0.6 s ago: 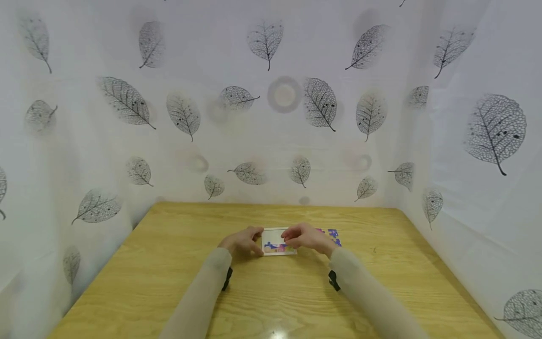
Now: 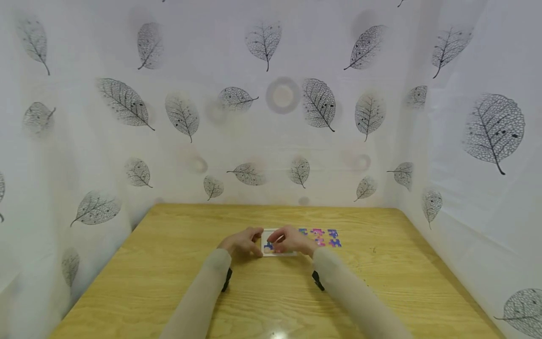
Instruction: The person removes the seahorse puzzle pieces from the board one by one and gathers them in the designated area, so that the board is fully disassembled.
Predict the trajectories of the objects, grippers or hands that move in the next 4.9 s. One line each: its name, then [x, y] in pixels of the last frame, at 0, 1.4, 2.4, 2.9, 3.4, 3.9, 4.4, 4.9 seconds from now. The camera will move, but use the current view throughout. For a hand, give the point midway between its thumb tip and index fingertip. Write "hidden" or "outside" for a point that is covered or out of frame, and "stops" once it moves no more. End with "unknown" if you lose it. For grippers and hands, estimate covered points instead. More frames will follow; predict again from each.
blue and peach puzzle piece: [268, 249] [268, 249] [268, 247] [268, 246] [269, 245] [276, 247] [291, 245] [305, 250]
right hand: [271, 245] [268, 250] [268, 248] [266, 248] [267, 244] [274, 245] [291, 242] [304, 247]

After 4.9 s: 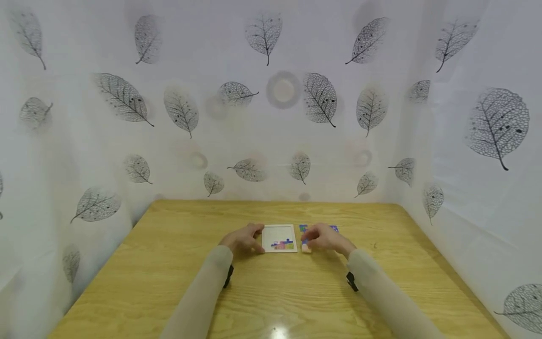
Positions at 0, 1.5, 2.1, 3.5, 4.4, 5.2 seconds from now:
right hand: [305, 243] [307, 251] [307, 252] [282, 244] [278, 247] [278, 246]

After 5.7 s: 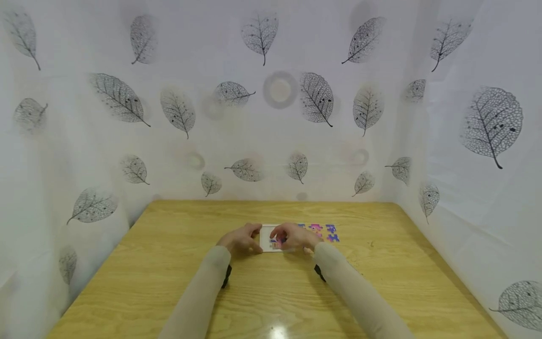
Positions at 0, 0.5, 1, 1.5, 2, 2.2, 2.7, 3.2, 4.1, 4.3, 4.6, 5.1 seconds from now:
pink and purple puzzle piece: [277, 244] [277, 243] [277, 243] [277, 243] [277, 241] [277, 241] [279, 239] [280, 238] [279, 236] [279, 235] [280, 235] [284, 235]

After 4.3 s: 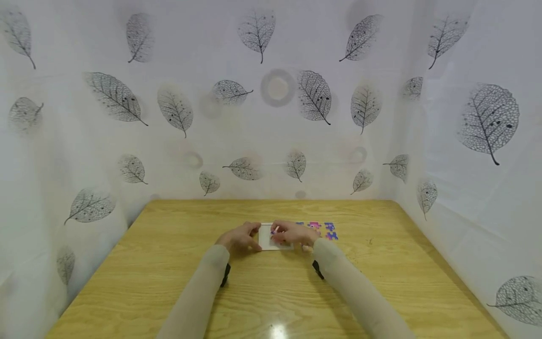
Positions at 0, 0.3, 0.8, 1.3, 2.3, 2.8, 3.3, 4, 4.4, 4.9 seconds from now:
pink and purple puzzle piece: [278, 234] [279, 234] [283, 234] [285, 236] [306, 235] [318, 243] [321, 247] stops
right hand: [272, 236] [272, 235] [278, 235] [282, 233] [307, 233] [321, 241] [321, 245] [322, 250] [320, 248] [307, 243]

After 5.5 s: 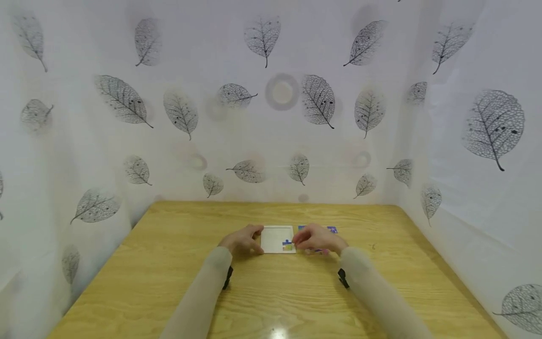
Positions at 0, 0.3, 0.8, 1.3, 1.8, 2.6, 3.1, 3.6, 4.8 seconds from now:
blue and yellow puzzle piece: [288, 246] [288, 246] [287, 244] [287, 244] [287, 242] [291, 236] [301, 236] [308, 241] [337, 250]
right hand: [295, 246] [288, 246] [286, 246] [286, 248] [285, 247] [288, 235] [298, 235] [307, 240] [334, 247]

